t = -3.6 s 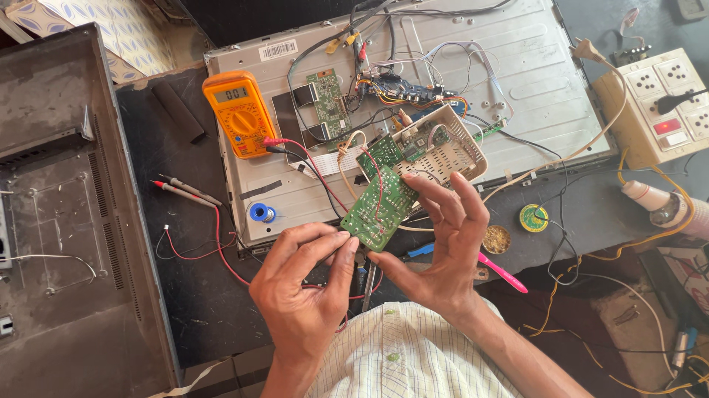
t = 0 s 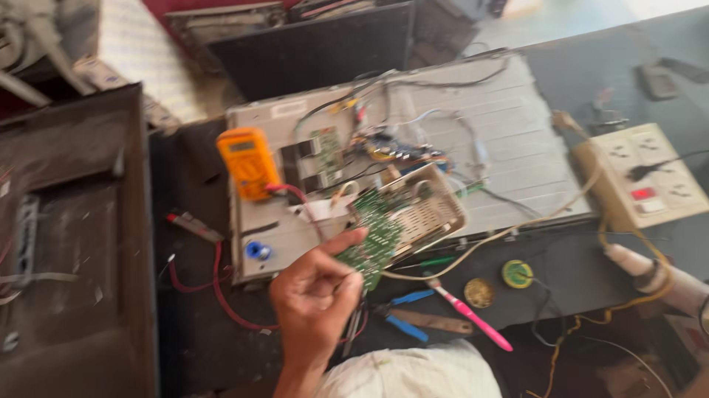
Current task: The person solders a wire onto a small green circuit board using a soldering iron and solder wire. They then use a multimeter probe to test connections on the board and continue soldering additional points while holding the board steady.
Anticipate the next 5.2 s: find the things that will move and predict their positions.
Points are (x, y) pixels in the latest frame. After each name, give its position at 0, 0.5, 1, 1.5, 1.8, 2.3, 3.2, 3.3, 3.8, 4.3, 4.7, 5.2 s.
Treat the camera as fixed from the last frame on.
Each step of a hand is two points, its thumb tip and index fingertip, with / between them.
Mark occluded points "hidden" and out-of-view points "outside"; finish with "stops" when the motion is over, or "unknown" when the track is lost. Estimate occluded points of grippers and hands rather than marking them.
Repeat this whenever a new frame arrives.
light green circuit board: (370, 245) (349, 252) (340, 251) (342, 250) (341, 251) (341, 252) (337, 252) (338, 252) (338, 253) (334, 252) (328, 254) (209, 279)
yellow soldering iron: hidden (612, 309) (519, 313) (496, 316) (491, 313) (497, 315) (494, 308) (495, 306) (479, 317) (480, 303) (469, 304) (419, 272)
left hand: (353, 279)/(347, 280) (343, 286)/(335, 287) (329, 280)/(319, 283) (331, 281)/(319, 283) (330, 280)/(317, 285) (331, 281)/(318, 287) (330, 281)/(318, 288) (331, 282)/(320, 289) (332, 279)/(322, 286) (329, 280)/(321, 287) (326, 279)/(316, 286) (208, 304)/(193, 313)
right hand: (694, 212)/(692, 206) (637, 323)/(623, 312) (543, 323)/(540, 306) (506, 332)/(513, 340) (504, 320)/(508, 340) (515, 316)/(513, 298) (498, 303)/(510, 303) (499, 301)/(513, 303) (496, 322)/(499, 298) (495, 306)/(496, 285) (491, 306)/(489, 290) (438, 259)/(429, 267)

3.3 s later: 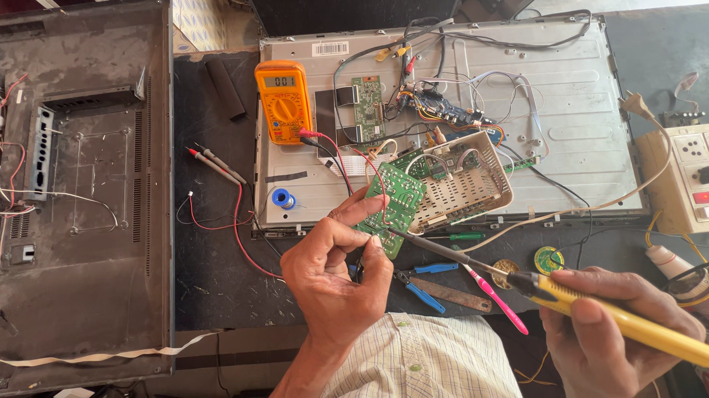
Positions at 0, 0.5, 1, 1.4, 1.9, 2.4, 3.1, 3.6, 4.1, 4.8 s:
light green circuit board: (390, 210) (389, 211) (383, 209) (376, 210) (242, 219) (205, 228) (213, 224) (211, 225) (216, 225) (260, 218)
yellow soldering iron: (549, 291) (536, 301) (535, 286) (527, 285) (459, 244) (439, 219) (381, 219) (379, 217) (375, 217) (428, 264)
left hand: (378, 240)/(367, 246) (378, 238)/(368, 243) (374, 238)/(366, 244) (369, 237)/(359, 243) (238, 244)/(223, 252) (203, 253)/(185, 261) (211, 251)/(194, 258) (210, 253)/(193, 260) (215, 252)/(198, 259) (257, 246)/(244, 251)
right hand: (551, 286)/(577, 291) (558, 308)/(563, 283) (554, 291)/(556, 270) (555, 292)/(555, 274) (483, 234)/(470, 241) (455, 200)/(444, 219) (390, 205)/(387, 211) (389, 203)/(386, 209) (386, 202)/(385, 209) (427, 253)/(438, 254)

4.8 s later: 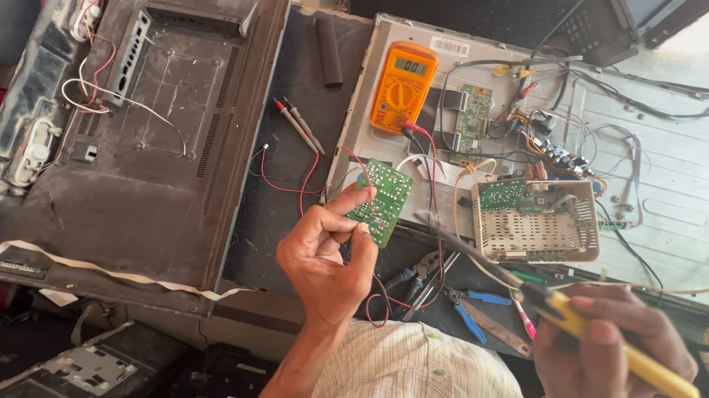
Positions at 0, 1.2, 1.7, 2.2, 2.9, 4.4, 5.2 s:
light green circuit board: (379, 202) (404, 203) (405, 204) (407, 205) (404, 209) (411, 185) (415, 186)
yellow soldering iron: (559, 307) (535, 310) (535, 310) (538, 311) (634, 304) (613, 194) (568, 150)
left hand: (365, 228)/(356, 231) (389, 231)/(378, 234) (389, 231)/(379, 236) (392, 232)/(381, 235) (390, 227)/(384, 228) (398, 192)/(396, 190) (400, 199)/(395, 180)
right hand: (558, 296)/(578, 303) (549, 314)/(560, 305) (543, 312)/(562, 303) (543, 311)/(565, 306) (617, 313)/(690, 343) (584, 213)/(594, 203) (532, 186)/(555, 163)

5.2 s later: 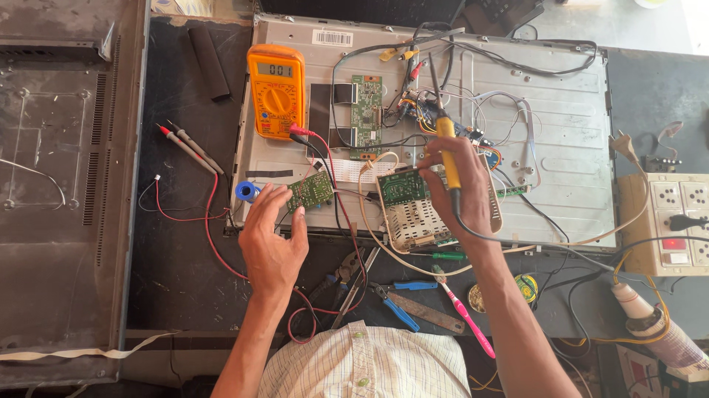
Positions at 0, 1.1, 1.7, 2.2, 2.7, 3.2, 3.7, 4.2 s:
yellow soldering iron: (445, 130) (471, 228) (479, 157) (479, 153) (479, 153) (478, 150) (479, 146) (480, 142)
dark green circuit board: (403, 187) (408, 212) (408, 201) (408, 201) (407, 201) (406, 199) (408, 195) (409, 193)
left hand: (298, 210)/(288, 192) (286, 225)/(283, 215) (283, 225)/(281, 213) (269, 230)/(269, 211) (291, 241)/(308, 219) (357, 219)/(365, 200) (397, 210)/(407, 199) (397, 205)/(390, 201)
right hand: (424, 171)/(434, 146) (424, 235)/(454, 238) (433, 193)/(468, 170) (432, 191)/(467, 165) (432, 192)/(469, 165) (429, 190)/(472, 156) (430, 184)/(472, 152) (432, 179)/(471, 146)

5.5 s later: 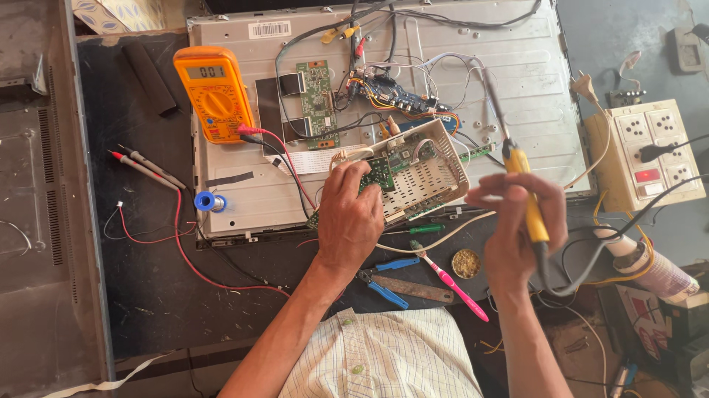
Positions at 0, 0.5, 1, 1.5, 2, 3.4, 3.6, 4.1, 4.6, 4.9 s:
light green circuit board: (315, 220) (315, 220) (315, 220) (315, 220) (315, 220) (321, 224) (298, 245) (290, 261) stops
yellow soldering iron: (517, 163) (493, 210) (478, 230) (478, 231) (474, 232) (446, 213) (358, 204) (308, 204) (304, 203) (302, 204)
left hand: (377, 195)/(376, 188) (374, 199)/(378, 184) (377, 199)/(377, 186) (380, 193)/(377, 191) (385, 195)/(380, 197) (357, 234)/(352, 231) (333, 256)/(327, 254) (318, 262)/(311, 260) stops
right hand: (513, 187)/(513, 181) (513, 235)/(505, 219) (508, 243)/(493, 229) (506, 242)/(491, 230) (500, 244)/(487, 232) (480, 216)/(458, 212) (385, 196)/(369, 196) (323, 193)/(316, 196) (318, 192)/(312, 195) (315, 193)/(310, 198)

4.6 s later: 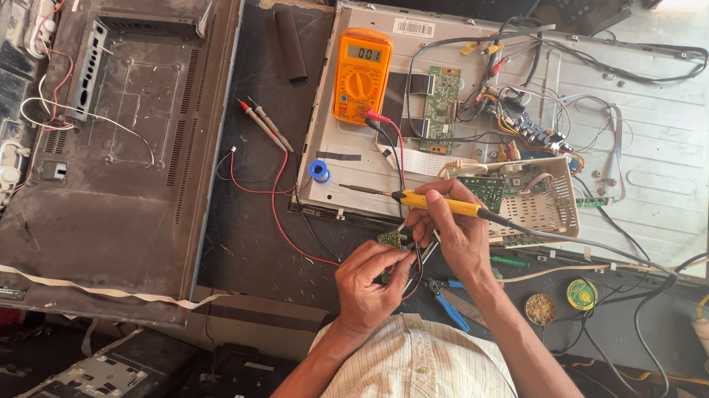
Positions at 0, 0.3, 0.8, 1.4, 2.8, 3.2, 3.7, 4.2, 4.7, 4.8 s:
light green circuit board: (389, 248) (389, 248) (389, 247) (390, 246) hidden hidden (469, 237) (469, 237) hidden hidden
yellow soldering iron: (412, 199) (410, 199) (411, 198) (433, 197) (618, 273) stops
left hand: (412, 257)/(406, 252) (412, 257)/(406, 252) (411, 257)/(406, 251) (414, 250)/(410, 246) (495, 221)/(493, 213) (490, 208)/(482, 207) (470, 201)/(461, 200) (468, 197)/(460, 197) (480, 209)/(474, 209) (483, 214)/(477, 213)
right hand: (432, 192)/(420, 194) (429, 192)/(417, 195) (431, 191)/(418, 194) (464, 194)/(449, 192) (669, 294)/(635, 280) stops

